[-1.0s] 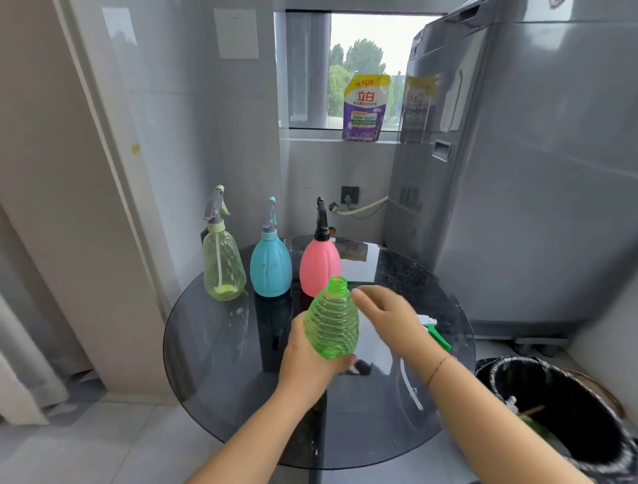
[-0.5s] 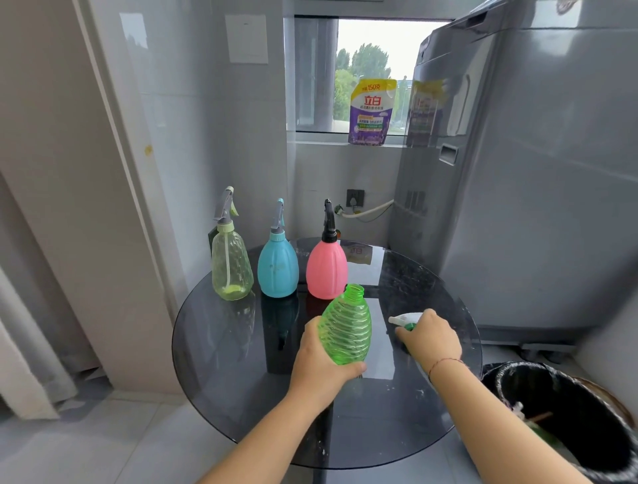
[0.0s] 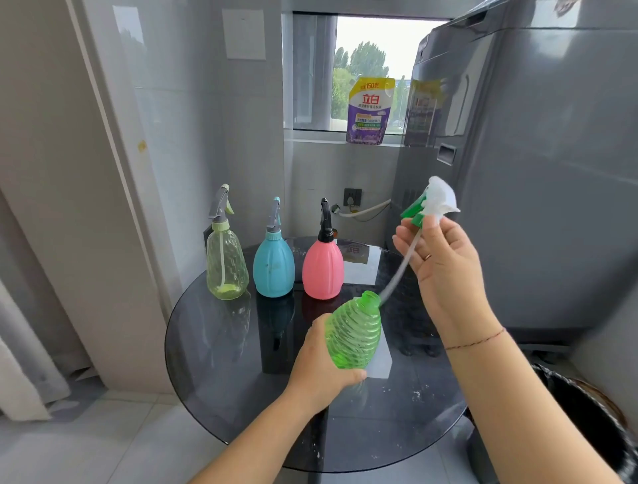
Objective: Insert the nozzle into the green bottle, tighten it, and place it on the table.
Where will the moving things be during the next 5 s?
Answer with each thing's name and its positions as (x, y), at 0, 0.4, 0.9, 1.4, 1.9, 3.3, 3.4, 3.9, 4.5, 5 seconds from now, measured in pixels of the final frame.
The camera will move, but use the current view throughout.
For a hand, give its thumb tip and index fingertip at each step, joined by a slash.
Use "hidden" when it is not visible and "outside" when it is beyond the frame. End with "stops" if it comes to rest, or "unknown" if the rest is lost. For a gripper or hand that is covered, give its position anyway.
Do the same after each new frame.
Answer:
green ribbed bottle: (354, 332) (354, 333) (343, 327) (354, 318) (366, 333) (353, 331) (354, 338) (356, 332) (356, 340) (351, 325)
white and green spray nozzle: (435, 201) (426, 198) (447, 186) (375, 235) (379, 240) (368, 260) (365, 260) (374, 255) (359, 257) (378, 262)
left hand: (369, 375)/(344, 318) (368, 372)/(344, 313) (354, 365)/(330, 310) (374, 362)/(348, 300) (365, 354)/(387, 331) (380, 365)/(344, 317) (377, 372)/(358, 327) (358, 346)/(353, 316) (373, 367)/(373, 333) (376, 351)/(333, 311)
right hand: (430, 216)/(417, 216) (415, 217)/(412, 213) (434, 209)/(433, 204) (372, 257)/(364, 250) (385, 263)/(360, 256) (358, 280)/(350, 287) (362, 283)/(348, 284) (354, 278)/(359, 283) (368, 274)/(347, 281) (355, 279)/(364, 289)

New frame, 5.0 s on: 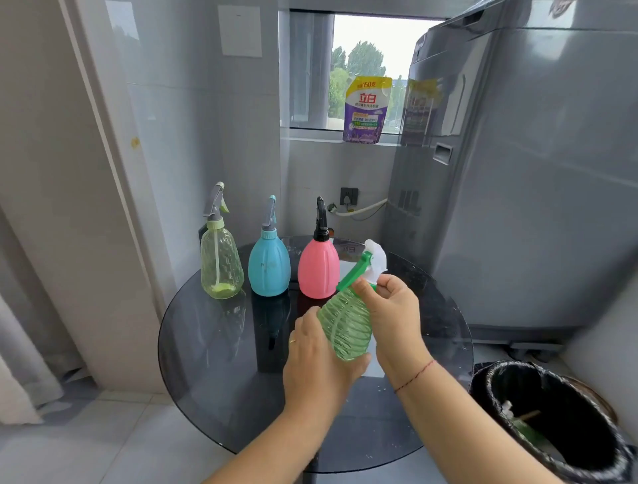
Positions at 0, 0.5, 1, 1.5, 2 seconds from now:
green ribbed bottle: (346, 323) (355, 333) (359, 324) (386, 315) (376, 276)
white and green spray nozzle: (373, 260) (368, 252) (372, 250) (392, 256) (381, 230)
left hand: (371, 349)/(328, 310) (377, 366)/(360, 314) (390, 358)/(340, 292) (404, 340)/(386, 298) (390, 298)/(353, 268)
right hand: (350, 278)/(360, 287) (362, 267)/(348, 276) (365, 266)/(364, 283) (385, 304)/(382, 280) (370, 283)/(377, 255)

